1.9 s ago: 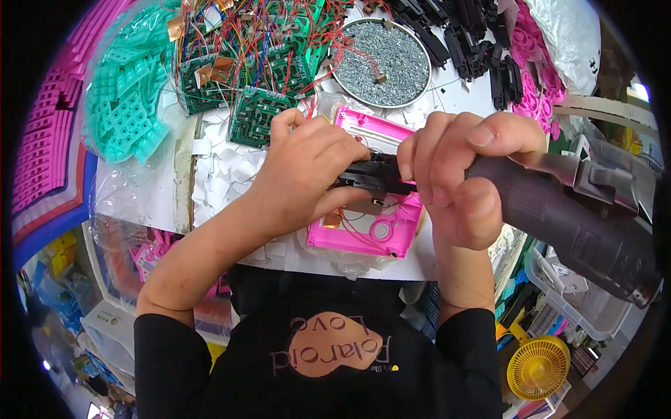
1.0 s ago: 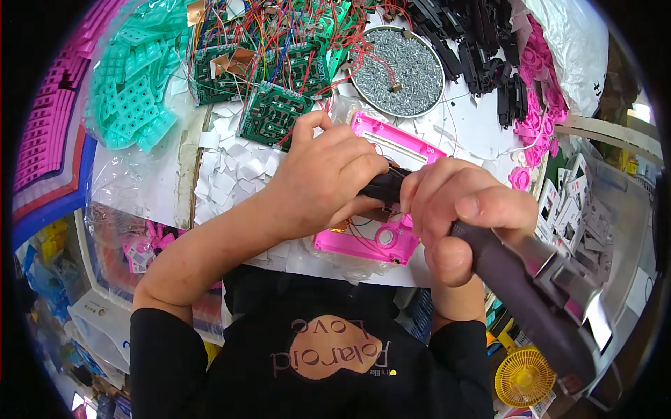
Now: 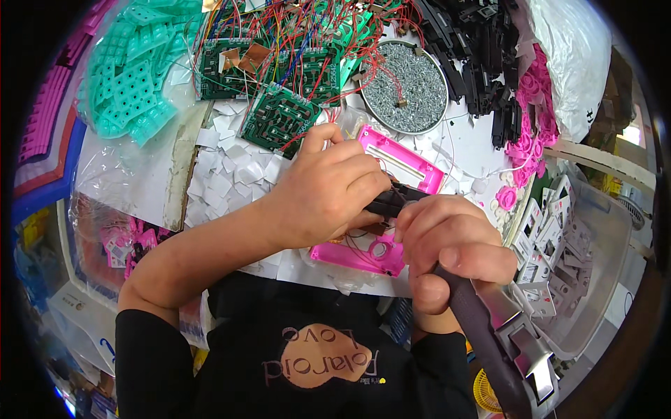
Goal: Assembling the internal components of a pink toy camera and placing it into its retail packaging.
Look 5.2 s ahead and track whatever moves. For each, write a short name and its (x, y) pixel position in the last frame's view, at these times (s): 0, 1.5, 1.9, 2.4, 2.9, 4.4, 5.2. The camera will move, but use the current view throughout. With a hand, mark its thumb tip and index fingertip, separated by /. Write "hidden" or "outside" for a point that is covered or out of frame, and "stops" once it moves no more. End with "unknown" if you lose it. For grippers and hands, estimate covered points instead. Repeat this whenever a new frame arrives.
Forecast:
dark grey electric screwdriver: (488, 325) (584, 240) (590, 243) (583, 145) (599, 142) (531, 269) (560, 267)
black plastic slot mechanism: (392, 200) (394, 199) (392, 202) (420, 223) (420, 223) (388, 204) (393, 208)
left hand: (379, 220)/(384, 185) (368, 217)/(383, 183) (365, 221)/(380, 187) (520, 197)/(570, 103) (624, 222)/(640, 139) (372, 224)/(382, 184) (366, 225)/(379, 189)
right hand: (405, 307)/(452, 256) (566, 238)/(608, 182) (572, 215)/(598, 205) (542, 131)/(557, 114) (519, 126)/(536, 106) (456, 245)/(484, 204) (537, 268)/(568, 197)

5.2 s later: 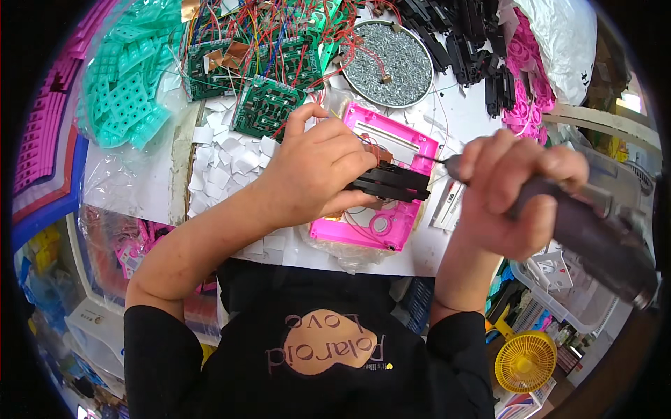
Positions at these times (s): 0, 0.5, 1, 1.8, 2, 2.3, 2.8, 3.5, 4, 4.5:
dark grey electric screwdriver: (561, 218) (591, 104) stops
left hand: (363, 202)/(370, 164) (356, 185)/(372, 163) (365, 159)/(365, 150) (374, 165)/(378, 154) (366, 166)/(375, 158) (358, 179)/(370, 169) (379, 162)/(376, 157) (372, 160)/(370, 149) (373, 165)/(378, 158) (374, 169)/(363, 161)
right hand: (532, 217)/(555, 138) (389, 205)/(401, 165) (390, 203)/(400, 162) (384, 205)/(399, 165) (389, 204)/(399, 171) (398, 205)/(393, 174) (394, 204)/(396, 168) (392, 203)/(400, 166) (394, 202)/(401, 167) (397, 204)/(399, 173)

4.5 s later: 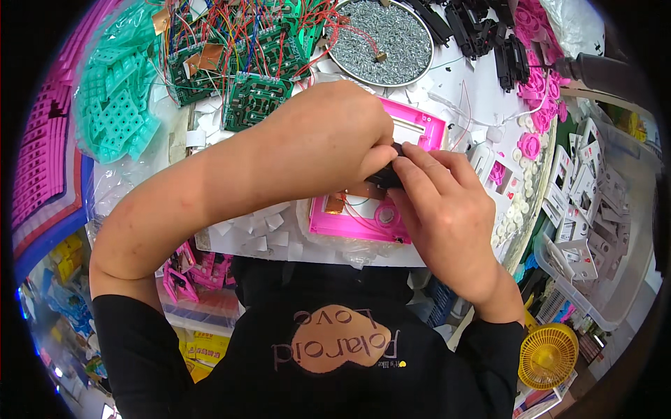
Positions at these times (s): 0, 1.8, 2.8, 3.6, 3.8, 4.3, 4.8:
dark grey electric screwdriver: (608, 78) (607, 80) (610, 127) (589, 225) (576, 224) (543, 261) (539, 261)
black plastic slot mechanism: (387, 175) (388, 177) (393, 173) (407, 180) (396, 172) stops
left hand: (374, 155)/(362, 147) (380, 147)/(363, 139) (380, 151)/(372, 144) (410, 159)/(415, 128) (369, 196)/(381, 138) (369, 198)/(379, 158) (373, 197)/(380, 157)

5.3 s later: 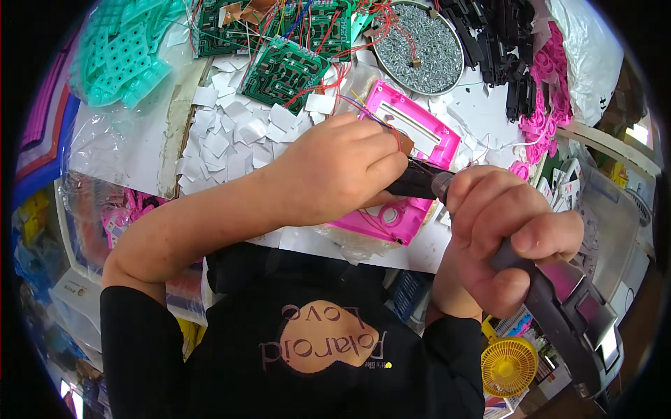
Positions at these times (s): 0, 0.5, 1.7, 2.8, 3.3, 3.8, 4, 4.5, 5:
dark grey electric screwdriver: (535, 278) (580, 212) (582, 146) (598, 168) (597, 173) (589, 252) (589, 253) (587, 177) (575, 117)
black plastic slot mechanism: (414, 180) (416, 178) (411, 118) (409, 117) (409, 117) (409, 117) (409, 117) (429, 130) (424, 127)
left hand: (381, 199)/(405, 163) (379, 197)/(402, 159) (368, 162)/(398, 120) (436, 54)/(428, 47) (451, 45)/(435, 37) (426, 165)/(431, 162) (426, 172)/(431, 164) (411, 140)/(425, 123) (410, 140)/(427, 120)
right hand: (503, 320)/(525, 243) (485, 272)/(558, 118) (426, 143)/(433, 118) (585, 153)/(586, 109) (578, 156)/(580, 116) (593, 265)/(605, 219) (590, 268)/(600, 218) (553, 132)/(559, 125) (527, 103)/(527, 85)

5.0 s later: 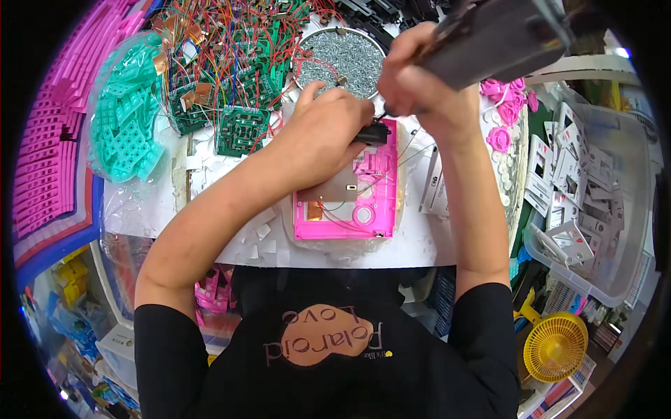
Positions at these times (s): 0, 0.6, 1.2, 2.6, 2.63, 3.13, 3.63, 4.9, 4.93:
dark grey electric screwdriver: (477, 50) (576, 77) stops
pink toy casing with circuit board: (348, 183) (171, 313) hidden hidden hidden hidden hidden hidden hidden
pink spoked wheel: hidden hidden hidden (372, 204) (368, 202) (365, 185) stops
left hand: (361, 148)/(367, 126) (160, 301)/(159, 291) (191, 270)/(189, 268) (353, 222)/(356, 210) (348, 226)/(350, 210) (345, 242)/(359, 209) (124, 142)/(112, 137) (275, 210)/(253, 140) (273, 208)/(250, 139)
right hand: (413, 68)/(409, 52) (506, 85)/(503, 82) (487, 63)/(489, 58) (381, 195)/(381, 177) (379, 190)/(377, 175) (378, 193)/(372, 174) (500, 175)/(505, 149) (515, 163)/(517, 154) (535, 154)/(542, 150)

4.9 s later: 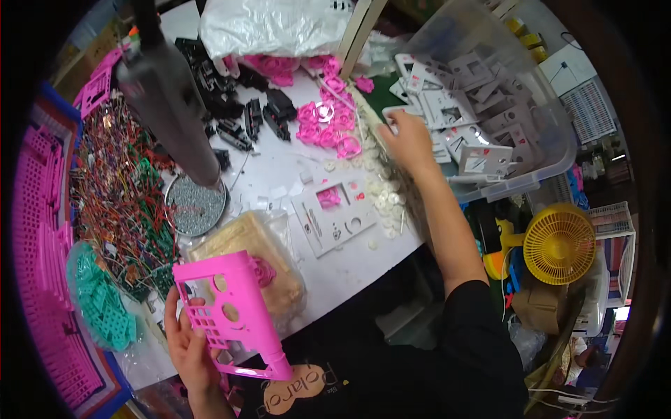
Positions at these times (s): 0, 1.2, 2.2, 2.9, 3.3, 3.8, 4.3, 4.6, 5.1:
empty pink toy front shell: (233, 312) (213, 272) (212, 288) (209, 295) (207, 303) (201, 299) (198, 303) (182, 296) (191, 307)
white printed faceplate: (403, 115) (189, 314) (198, 318) (200, 324) (204, 329) (193, 317) (191, 316) (176, 311) (188, 323)
left hand: (201, 322)/(172, 287) (174, 312)/(174, 288) (198, 325)/(148, 287) (203, 332)/(152, 294) (208, 342)/(160, 308) (189, 330)/(163, 302) (185, 333)/(156, 308) (163, 327)/(148, 306) (168, 348)/(156, 315)
right hand: (380, 125)/(386, 115) (223, 290)/(209, 249) (216, 312)/(198, 273) (219, 325)/(203, 287) (220, 313)/(203, 292) (193, 295)/(185, 287) (215, 318)/(193, 283) (241, 344)/(209, 312) (248, 329)/(223, 299)

